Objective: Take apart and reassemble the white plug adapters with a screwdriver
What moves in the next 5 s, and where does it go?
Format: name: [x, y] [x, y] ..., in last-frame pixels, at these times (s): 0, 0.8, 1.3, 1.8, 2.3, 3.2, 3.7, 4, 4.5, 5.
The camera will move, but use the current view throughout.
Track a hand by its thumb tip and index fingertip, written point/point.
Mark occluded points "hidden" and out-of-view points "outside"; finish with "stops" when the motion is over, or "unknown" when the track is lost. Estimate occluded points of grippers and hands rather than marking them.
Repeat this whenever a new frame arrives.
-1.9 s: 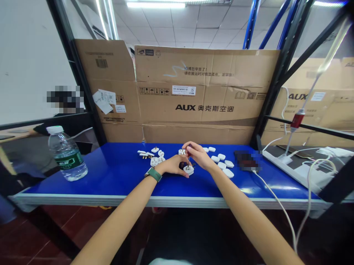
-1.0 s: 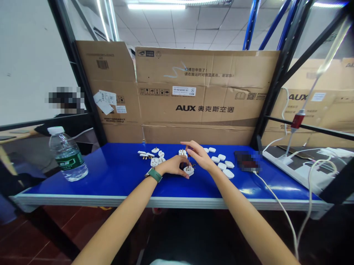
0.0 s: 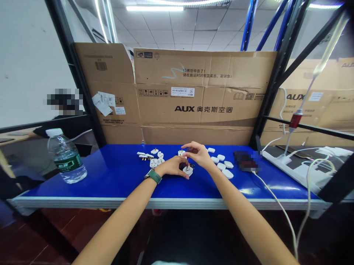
white plug adapter: [188, 171] [188, 171] [188, 171] [177, 152] [173, 155] stops
white three-pin plug body: [160, 155] [160, 155] [160, 155] hidden hidden [161, 153] [171, 147] [180, 152] [182, 155] [183, 156]
white plug cover: hidden hidden hidden hidden hidden [195, 150] [194, 147] [189, 149] [187, 153] [185, 157]
left hand: [189, 180]/[189, 169] [190, 180]/[188, 169] [190, 180]/[188, 169] [180, 155]/[179, 149] [176, 156]/[173, 153] [162, 153]/[161, 155] [172, 145]/[173, 144] [182, 151]/[182, 148] [186, 160]/[184, 152] [188, 164]/[184, 153]

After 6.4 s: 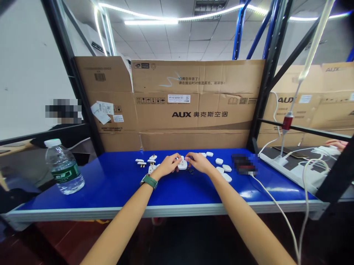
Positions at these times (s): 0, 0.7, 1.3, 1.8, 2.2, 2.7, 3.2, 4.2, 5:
white three-pin plug body: [182, 164] [183, 173] [185, 174] stops
white plug cover: [183, 167] [183, 176] [186, 177] stops
left hand: [182, 161]/[182, 163] [185, 181]/[182, 171] [187, 184]/[184, 172] [184, 179]/[187, 171] [186, 181]/[185, 173] [186, 181]/[185, 174] [186, 180]/[184, 174] [185, 180]/[185, 174] [185, 180]/[187, 171]
right hand: [186, 160]/[185, 160] [191, 167]/[189, 168] [188, 160]/[188, 161] [186, 165]/[184, 165] [188, 172]/[186, 172] [187, 174]/[184, 174] [187, 174]/[184, 174] [187, 175]/[183, 174] [192, 148]/[193, 154]

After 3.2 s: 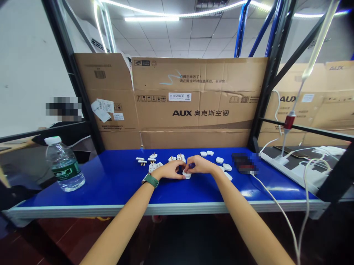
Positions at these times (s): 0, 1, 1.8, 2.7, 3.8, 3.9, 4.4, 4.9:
right hand: [187, 173]/[185, 172] [188, 173]/[184, 172] [193, 146]/[194, 152] [191, 148]/[192, 154] [185, 157]/[181, 149] [184, 158]/[182, 152] [185, 154]/[183, 148] [185, 154]/[182, 149]

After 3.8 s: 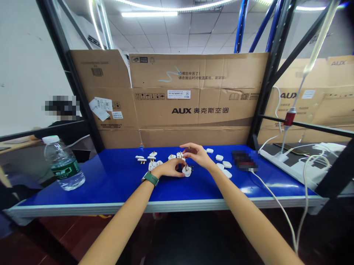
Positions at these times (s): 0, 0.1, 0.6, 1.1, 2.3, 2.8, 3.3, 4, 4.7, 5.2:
white three-pin plug body: [187, 171] [187, 171] [187, 171] [187, 171] [187, 172] [187, 171] [183, 170] [180, 163] stops
white plug cover: [188, 174] [188, 174] [188, 174] [188, 174] [187, 174] [187, 174] [184, 173] [180, 166] stops
left hand: [185, 176]/[187, 168] [185, 176]/[187, 168] [185, 176]/[187, 168] [185, 176]/[187, 168] [185, 177]/[187, 169] [185, 176]/[187, 168] [184, 175]/[184, 168] [176, 155]/[172, 156] [161, 157]/[160, 158] [168, 158]/[170, 159]
right hand: [184, 155]/[181, 147] [183, 156]/[182, 150] [184, 152]/[182, 146] [184, 152]/[182, 147] [185, 151]/[182, 147] [186, 153]/[186, 149] [198, 144]/[194, 144] [198, 156]/[198, 151] [196, 152]/[200, 153] [195, 148]/[199, 151]

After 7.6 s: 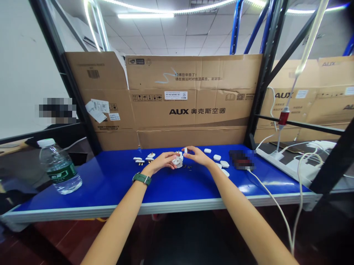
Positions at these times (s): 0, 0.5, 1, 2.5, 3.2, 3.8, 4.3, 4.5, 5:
white three-pin plug body: [176, 160] [178, 162] [178, 160] [180, 159] [182, 172] stops
white plug cover: [185, 151] [180, 159] [180, 157] [181, 163] [182, 176] stops
left hand: [179, 158]/[180, 156] [180, 166]/[179, 158] [181, 162]/[182, 157] [180, 159]/[180, 158] [182, 174]/[183, 170] [181, 180]/[181, 169] [183, 178]/[182, 169] [183, 178]/[182, 167] [183, 178]/[179, 169]
right hand: [183, 155]/[182, 151] [181, 167]/[178, 157] [180, 163]/[177, 155] [182, 159]/[180, 158] [189, 168]/[189, 167] [186, 161]/[182, 161] [184, 170]/[179, 169] stops

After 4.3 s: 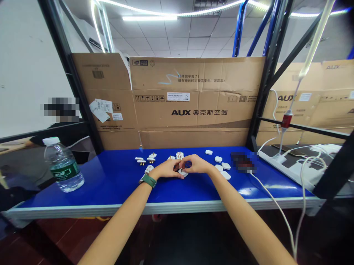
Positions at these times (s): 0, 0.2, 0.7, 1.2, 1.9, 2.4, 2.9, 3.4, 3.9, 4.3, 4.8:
right hand: [185, 171]/[181, 169] [187, 171]/[180, 170] [185, 171]/[180, 171] [185, 171]/[179, 170] [185, 171]/[183, 170] [183, 168]/[181, 167] [192, 145]/[194, 153] [189, 147]/[192, 155] [189, 147]/[191, 154] [190, 148]/[188, 154] [189, 149]/[185, 155]

